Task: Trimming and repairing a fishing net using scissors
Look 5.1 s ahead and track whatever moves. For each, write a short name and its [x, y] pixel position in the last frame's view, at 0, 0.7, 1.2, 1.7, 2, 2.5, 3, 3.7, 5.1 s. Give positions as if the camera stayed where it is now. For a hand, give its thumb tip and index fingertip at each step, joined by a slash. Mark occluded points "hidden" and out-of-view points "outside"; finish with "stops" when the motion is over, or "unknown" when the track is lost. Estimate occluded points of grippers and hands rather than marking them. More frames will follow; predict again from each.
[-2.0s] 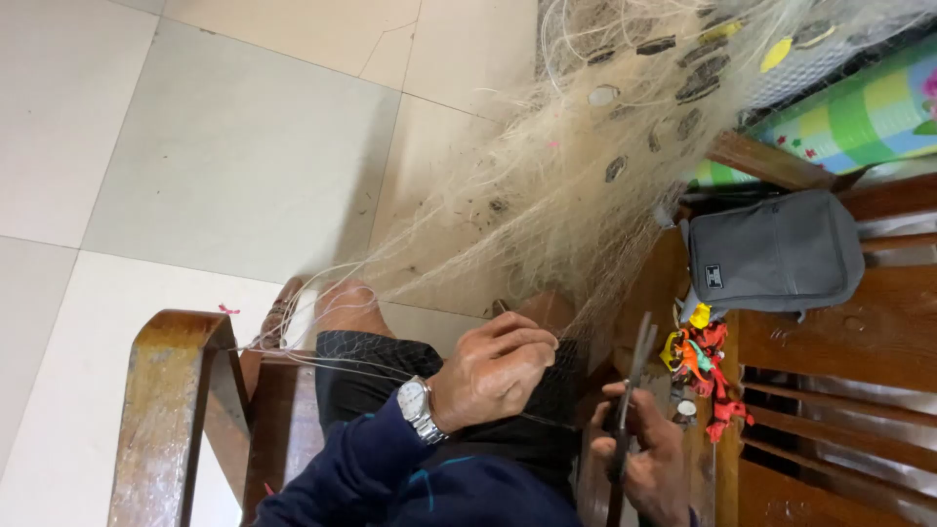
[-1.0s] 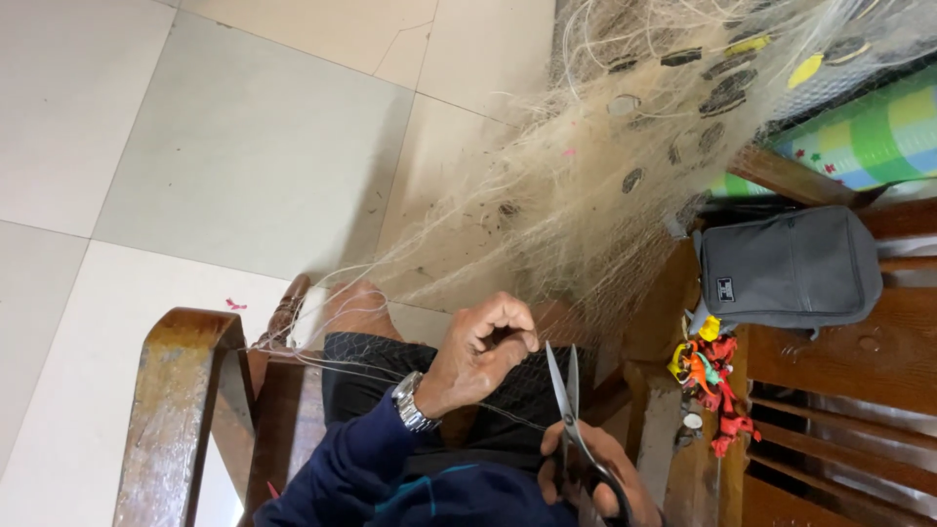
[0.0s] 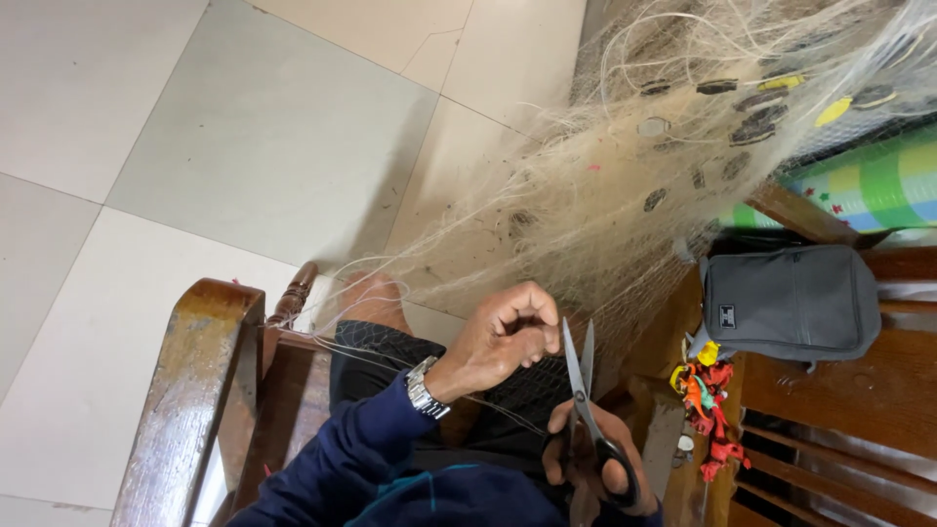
black-handled scissors: [581, 400] [572, 390] [573, 392] [578, 400] [644, 371] [685, 406] [710, 418] [733, 427] [703, 401]
translucent fishing net: [615, 205] [615, 208] [614, 208] [618, 208] [618, 210] [628, 204] [639, 202] [665, 207] [644, 204]
left hand: [550, 331]/[551, 329] [541, 345]/[551, 339] [543, 340]/[552, 334] [544, 342]/[559, 339] [543, 325]/[549, 324] [568, 316]/[577, 315] [596, 318]/[614, 304] [591, 352]/[591, 335] [619, 362]/[617, 364]
right hand: [611, 468]/[554, 426] [586, 464]/[546, 414] [579, 459]/[549, 414] [579, 462]/[554, 418] [609, 430]/[611, 338] [653, 460]/[648, 383] [674, 466]/[667, 394] [705, 480]/[689, 405] [670, 448]/[658, 387]

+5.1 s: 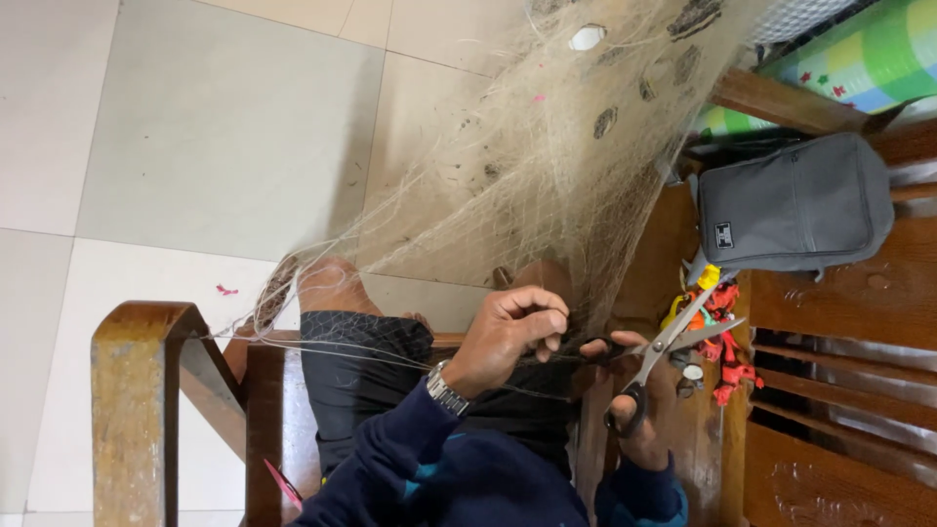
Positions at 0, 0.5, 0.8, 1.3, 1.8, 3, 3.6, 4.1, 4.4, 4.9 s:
black-handled scissors: [657, 347] [654, 350] [689, 343] [586, 364] [571, 359] [567, 353] [579, 356] [628, 316] [627, 287] [602, 261]
translucent fishing net: [568, 138] [571, 140] [567, 141] [562, 139] [560, 139] [554, 146] [556, 147] [550, 142] [545, 141] [561, 142]
left hand: [565, 318]/[565, 320] [561, 300]/[570, 308] [563, 296]/[564, 309] [563, 296]/[560, 307] [555, 301]/[556, 311] [549, 307]/[548, 313] [551, 308]/[551, 318] [524, 316]/[536, 324] [508, 312]/[518, 317] [520, 307]/[533, 309]
right hand: [621, 404]/[615, 337] [620, 408]/[615, 340] [634, 377]/[649, 324] [549, 411]/[568, 371] [541, 406]/[565, 356] [537, 402]/[561, 346] [546, 396]/[571, 356] [569, 347]/[601, 311] [563, 325]/[593, 279] [553, 307]/[568, 261]

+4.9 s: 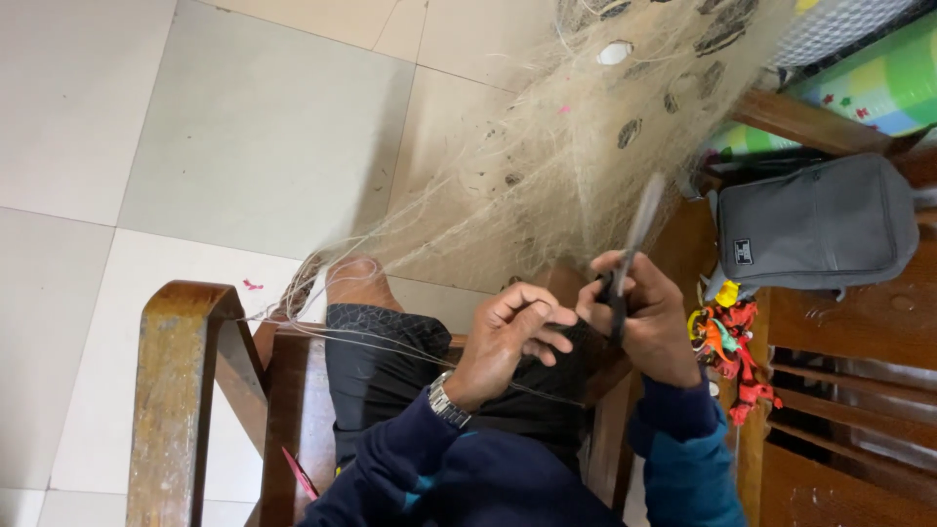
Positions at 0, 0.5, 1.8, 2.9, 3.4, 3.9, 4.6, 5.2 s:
black-handled scissors: [627, 263] [650, 265] [606, 369] [544, 394] [524, 377] [524, 359] [554, 372] [653, 381]
left hand: [546, 304]/[558, 307] [551, 314]/[559, 310] [532, 312]/[538, 323] [502, 303]/[507, 318] [508, 308]/[512, 326] [511, 311]/[513, 331] [512, 310]/[516, 327] [538, 304]/[545, 322]
right hand: [577, 307]/[593, 263] [596, 306]/[623, 266] [602, 448]/[570, 387] [554, 466]/[522, 418] [500, 435]/[515, 389] [500, 411]/[513, 363] [521, 424]/[530, 376] [618, 434]/[613, 361]

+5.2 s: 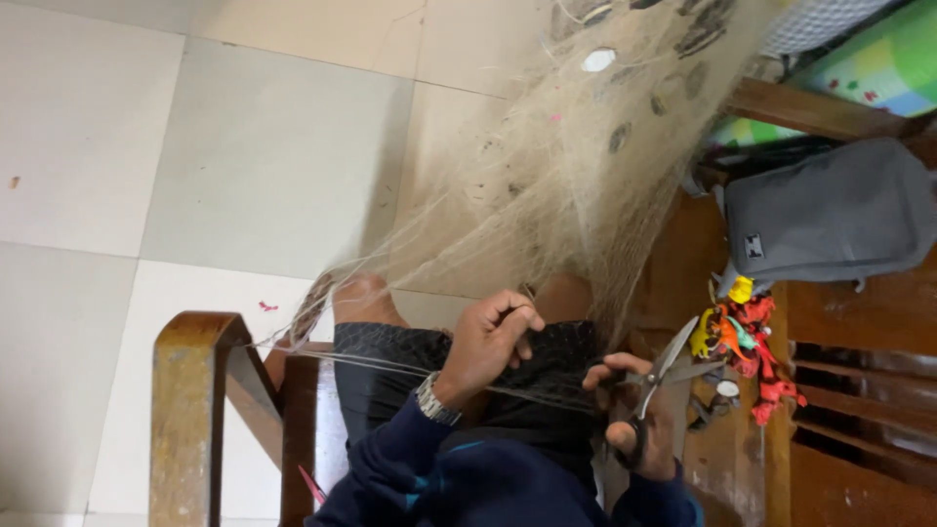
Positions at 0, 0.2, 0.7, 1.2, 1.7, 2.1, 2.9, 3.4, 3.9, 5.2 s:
black-handled scissors: [651, 381] [645, 389] [659, 390] [656, 381] [660, 372] [667, 373] [673, 387] [661, 374] [655, 369] [654, 383]
left hand: [531, 309]/[539, 326] [560, 305]/[560, 320] [458, 301]/[467, 300] [394, 325]/[388, 314] [485, 395]/[490, 399] [516, 409]/[514, 418] [576, 298]/[568, 270] [569, 305]/[583, 310] [578, 307]/[593, 316] [584, 303]/[582, 266]
right hand: [617, 435]/[612, 362] [612, 445]/[605, 371] [625, 439]/[618, 373] [621, 428]/[616, 365] [627, 418]/[614, 364] [639, 407]/[621, 366] [646, 428]/[622, 377] [633, 411]/[615, 367] [624, 410]/[612, 363] [623, 426]/[617, 380]

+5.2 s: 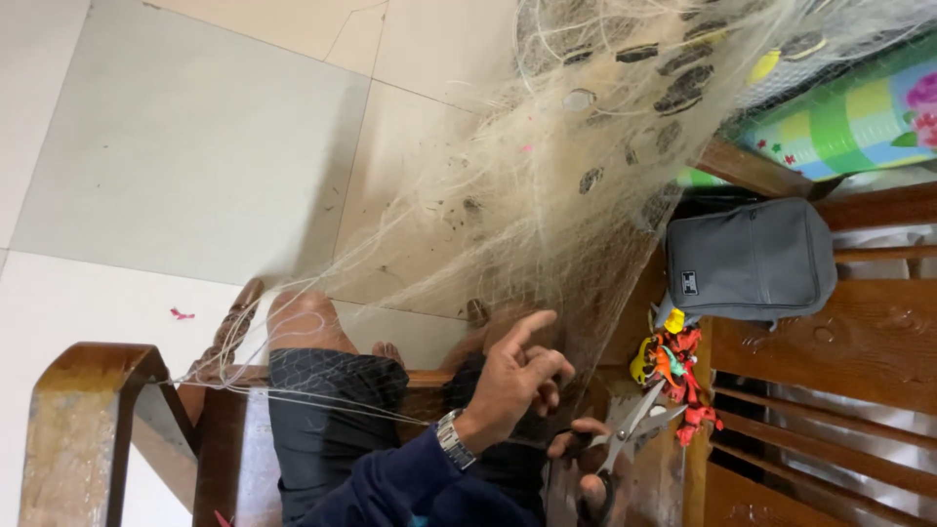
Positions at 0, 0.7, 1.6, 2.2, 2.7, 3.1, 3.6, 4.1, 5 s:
black-handled scissors: [621, 436] [618, 430] [616, 428] [612, 435] [613, 433] [610, 434] [613, 435] [613, 434] [606, 416]
translucent fishing net: [553, 187] [552, 186] [570, 192] [576, 195] [574, 195] [572, 194] [574, 195] [574, 196] [561, 196]
left hand: [560, 355]/[555, 312] [547, 322]/[559, 315] [537, 306]/[542, 308] [537, 304]/[542, 305] [538, 301]/[547, 305] [536, 298]/[543, 304] [535, 298]/[542, 302] [538, 297]/[547, 301] [553, 331]/[562, 338]

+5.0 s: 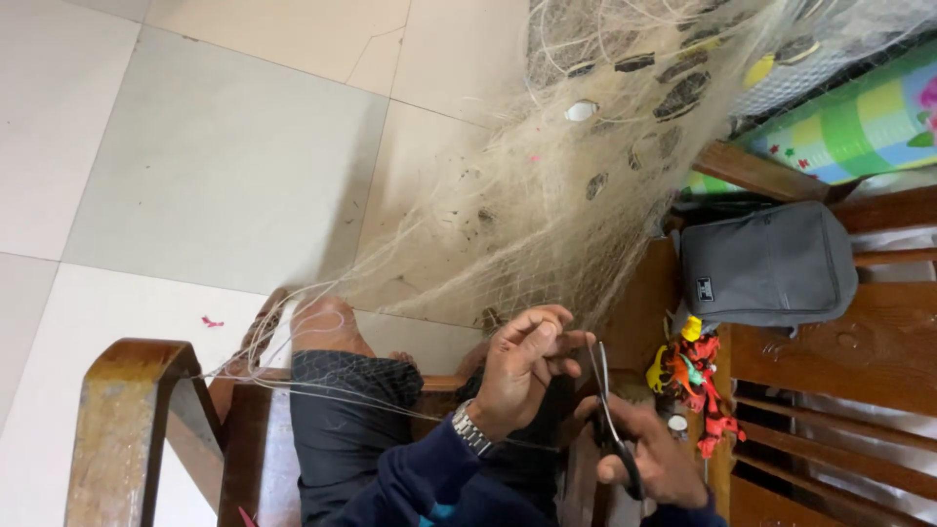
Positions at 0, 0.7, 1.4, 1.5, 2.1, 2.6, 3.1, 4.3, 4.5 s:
black-handled scissors: [606, 410] [593, 384] [589, 368] [586, 365] [627, 338] [634, 316] [621, 291] [595, 350] [597, 353]
left hand: [553, 327]/[561, 334] [546, 330]/[556, 335] [553, 331]/[557, 340] [552, 329]/[557, 336] [547, 325]/[555, 329] [562, 336]/[563, 339] [561, 327]/[562, 324] [571, 343]/[572, 346] [574, 345]/[573, 346]
right hand: [602, 468]/[574, 421] [598, 450]/[571, 406] [579, 423]/[564, 368] [579, 422]/[568, 365] [586, 389]/[592, 343] [587, 356]/[602, 317] [566, 331]/[588, 288] [627, 393]/[602, 342] [596, 402]/[603, 349]

